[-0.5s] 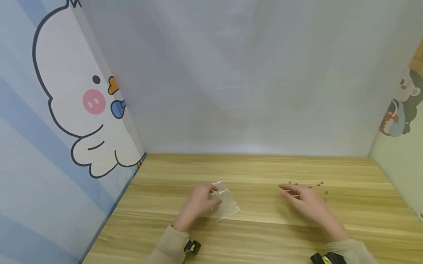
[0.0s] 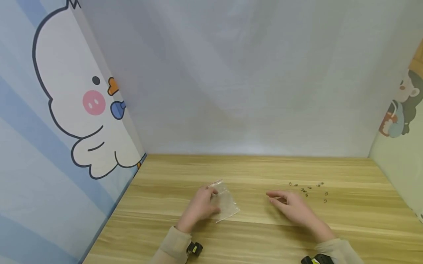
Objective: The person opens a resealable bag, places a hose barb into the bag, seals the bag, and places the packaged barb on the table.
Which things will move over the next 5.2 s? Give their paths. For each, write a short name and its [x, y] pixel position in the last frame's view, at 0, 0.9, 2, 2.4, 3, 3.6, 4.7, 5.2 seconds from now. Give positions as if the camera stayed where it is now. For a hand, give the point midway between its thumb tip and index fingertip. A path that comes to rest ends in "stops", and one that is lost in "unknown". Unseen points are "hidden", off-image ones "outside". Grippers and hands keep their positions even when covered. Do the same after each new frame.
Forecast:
clear resealable plastic bag: [225, 202] [226, 202] [239, 210] [238, 213] [242, 201] [242, 206] [247, 210] [247, 211]
left hand: [216, 198] [217, 201] [229, 210] [230, 211] [234, 204] [228, 204] [245, 199] [245, 202]
right hand: [262, 192] [260, 194] [245, 195] [247, 199] [252, 204] stops

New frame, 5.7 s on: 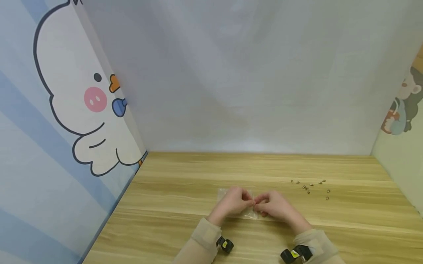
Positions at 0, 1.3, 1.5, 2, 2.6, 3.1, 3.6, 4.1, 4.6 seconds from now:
left hand: [249, 200] [246, 200] [246, 200] [244, 200] [244, 200] [244, 200] [244, 199] [240, 200] [242, 205]

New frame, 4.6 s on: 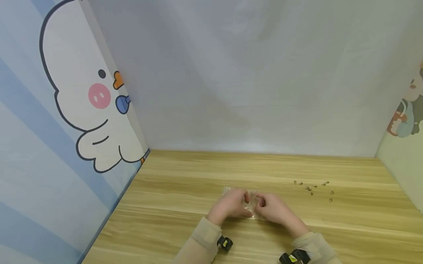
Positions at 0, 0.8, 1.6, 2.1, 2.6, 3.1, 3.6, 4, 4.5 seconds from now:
right hand: [247, 200] [245, 200] [244, 198] [243, 198] [241, 198] [249, 200] [296, 191] [321, 192] [321, 196]

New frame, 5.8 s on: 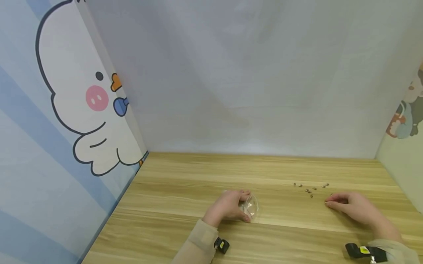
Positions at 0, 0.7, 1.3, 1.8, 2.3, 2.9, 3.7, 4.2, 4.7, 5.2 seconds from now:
small metal hose barb: [326, 202] [284, 204] [255, 201] [251, 202] hidden hidden hidden hidden hidden hidden
right hand: [316, 198] [276, 201] [251, 198] [248, 198] [248, 198] [254, 197] [285, 191] [306, 186] [318, 188] [320, 189]

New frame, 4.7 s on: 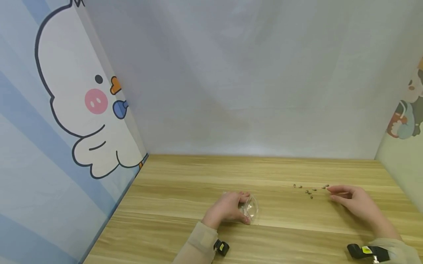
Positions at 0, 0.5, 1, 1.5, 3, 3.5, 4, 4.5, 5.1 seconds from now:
small metal hose barb: [332, 196] [332, 196] [332, 196] [330, 197] [316, 197] [294, 201] [280, 202] [269, 202] [253, 205]
right hand: [319, 190] [321, 191] [320, 191] [321, 192] [307, 192] [286, 197] [273, 198] [262, 198] [249, 200]

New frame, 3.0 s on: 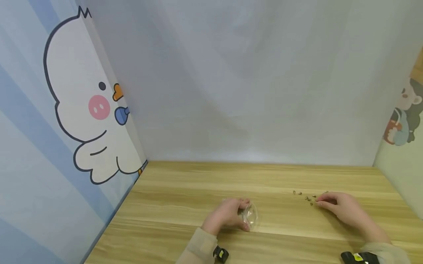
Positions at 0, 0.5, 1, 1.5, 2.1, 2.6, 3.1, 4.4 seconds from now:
small metal hose barb: [316, 202] [294, 206] [280, 207] [268, 206] [253, 209] [251, 210] hidden hidden
right hand: [306, 197] [286, 203] [273, 203] [262, 203] [249, 205] [247, 207] [249, 206] [253, 205]

